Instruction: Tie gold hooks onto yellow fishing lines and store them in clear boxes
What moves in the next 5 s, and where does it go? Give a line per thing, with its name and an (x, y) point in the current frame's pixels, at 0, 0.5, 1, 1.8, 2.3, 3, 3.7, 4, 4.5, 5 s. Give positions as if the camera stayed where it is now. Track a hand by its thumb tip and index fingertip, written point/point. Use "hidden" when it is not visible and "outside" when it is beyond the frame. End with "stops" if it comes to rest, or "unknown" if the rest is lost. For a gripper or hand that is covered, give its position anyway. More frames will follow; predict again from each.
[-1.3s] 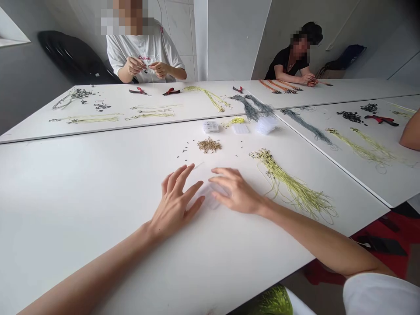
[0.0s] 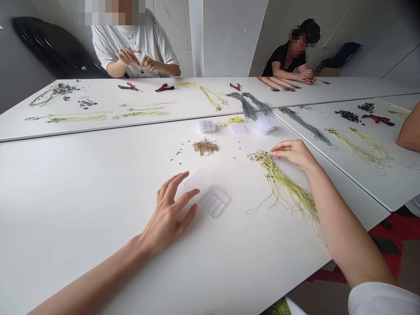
single yellow fishing line: hidden hidden hidden hidden hidden (280, 174) (295, 143) (337, 148) (228, 218) (231, 217)
left hand: (193, 205)/(201, 194) (192, 206)/(201, 196) (192, 206)/(201, 196) (192, 205)/(201, 196) (192, 206)/(201, 197) (192, 206)/(201, 197) (193, 206)/(202, 198) (192, 208)/(203, 200) (221, 200)/(224, 196) (218, 199)/(219, 205)
right hand: (271, 154)/(272, 151) (272, 154)/(273, 152) (271, 156)/(272, 152) (272, 157)/(272, 153) (272, 158)/(272, 157) (272, 154)/(272, 155) (302, 132)/(301, 134) (357, 131)/(348, 136) (226, 194)/(225, 197) (225, 205)/(223, 203)

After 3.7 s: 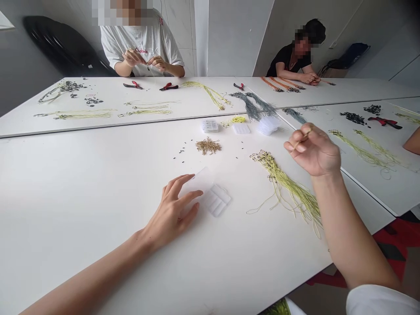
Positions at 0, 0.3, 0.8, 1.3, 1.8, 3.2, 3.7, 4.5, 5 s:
single yellow fishing line: (299, 144) (341, 149) (230, 217) (232, 216) (225, 211) (231, 230) (232, 238) (225, 214) (229, 217)
left hand: (194, 204)/(204, 196) (194, 206)/(205, 199) (222, 198)/(225, 194) (219, 197)/(221, 204) (221, 213)/(226, 214) (227, 241)/(237, 251) (225, 247)/(237, 256) (218, 216)/(225, 220) (215, 192)/(221, 192)
right hand: (305, 133)/(305, 135) (362, 133)/(353, 138) (228, 193)/(227, 196) (227, 204)/(225, 202) (228, 213)/(230, 217) (240, 245)/(246, 244) (240, 250)/(245, 248) (229, 217)/(233, 219) (237, 220)/(237, 219)

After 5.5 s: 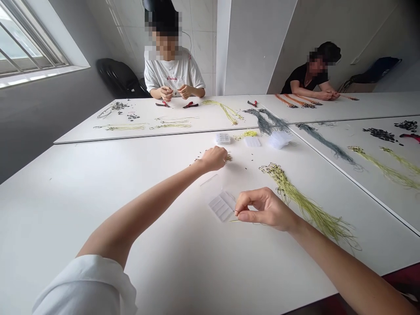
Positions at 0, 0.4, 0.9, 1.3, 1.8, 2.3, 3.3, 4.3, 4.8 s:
single yellow fishing line: (239, 220) (249, 219) (253, 218) (251, 217) (251, 219) (251, 219) (247, 220) (237, 222) (238, 223)
left hand: (227, 162)/(225, 160) (227, 165)/(225, 163) (216, 166)/(219, 171) unknown
right hand: (240, 220)/(241, 219) (241, 211)/(241, 211) (242, 198)/(243, 201) (241, 199)/(242, 202) (240, 202)/(241, 205) (240, 202)/(241, 205) (239, 204)/(240, 207) (233, 214)/(233, 218) (232, 210)/(231, 212)

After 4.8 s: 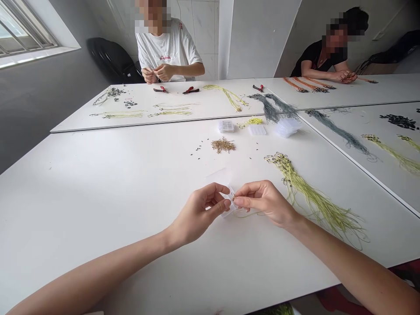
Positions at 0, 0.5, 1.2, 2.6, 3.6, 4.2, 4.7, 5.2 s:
single yellow fishing line: (242, 214) (236, 202) (232, 200) stops
left hand: (231, 201)/(231, 197) (233, 202)/(237, 199) (226, 199)/(228, 201) (221, 194)/(223, 198) (226, 200)/(231, 196) (225, 196)/(225, 204) (222, 197)/(225, 201) (222, 199)/(226, 201)
right hand: (236, 202)/(235, 203) (236, 203)/(235, 206) (235, 204)/(233, 203) (237, 201)/(238, 206) (240, 203)/(236, 208) (237, 202)/(235, 204) (233, 212)/(237, 215) (235, 207)/(237, 218)

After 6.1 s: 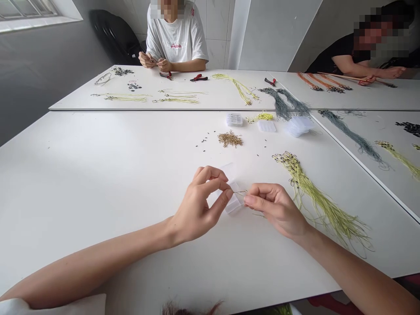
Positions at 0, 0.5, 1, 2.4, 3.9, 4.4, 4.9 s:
single yellow fishing line: (241, 193) (241, 201) (242, 205) (240, 206) (235, 208) hidden hidden
left hand: (229, 194)/(232, 200) (237, 202)/(240, 207) (235, 204)/(235, 213) (240, 204)/(243, 214) (231, 210)/(245, 207) (233, 211)/(246, 211) (228, 211)/(242, 216)
right hand: (247, 200)/(253, 210) (244, 199)/(245, 205) (247, 203)/(255, 208) (248, 207)/(242, 207) (240, 208)/(240, 214) (240, 213)/(242, 221) (238, 217)/(239, 222)

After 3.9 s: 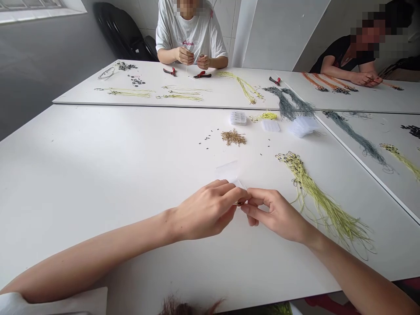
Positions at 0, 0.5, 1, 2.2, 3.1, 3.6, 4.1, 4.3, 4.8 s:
clear plastic compartment box with hinged lid: (233, 179) (233, 179) (233, 179) (233, 179) (224, 169) stops
single yellow fishing line: (239, 205) hidden hidden (228, 173) (239, 180) (242, 188) (241, 192) (241, 191) (240, 196)
small gold hook: hidden hidden hidden (239, 182) (243, 181) (241, 187) (242, 190) (242, 189) (240, 194)
left hand: (234, 207)/(249, 205) (236, 208)/(249, 209) (231, 208)/(245, 213) (213, 168)/(216, 170) (216, 181)/(225, 175) (243, 189)/(240, 198) (243, 189)/(238, 202) (242, 187)/(241, 199) (241, 191)/(240, 200)
right hand: (243, 206)/(243, 212) (243, 211)/(245, 219) (241, 215)/(242, 219) (240, 184)/(237, 187) (248, 187)/(243, 186) (250, 193)/(240, 188) (252, 194)/(242, 191) (252, 194)/(242, 192) (240, 201)/(241, 208)

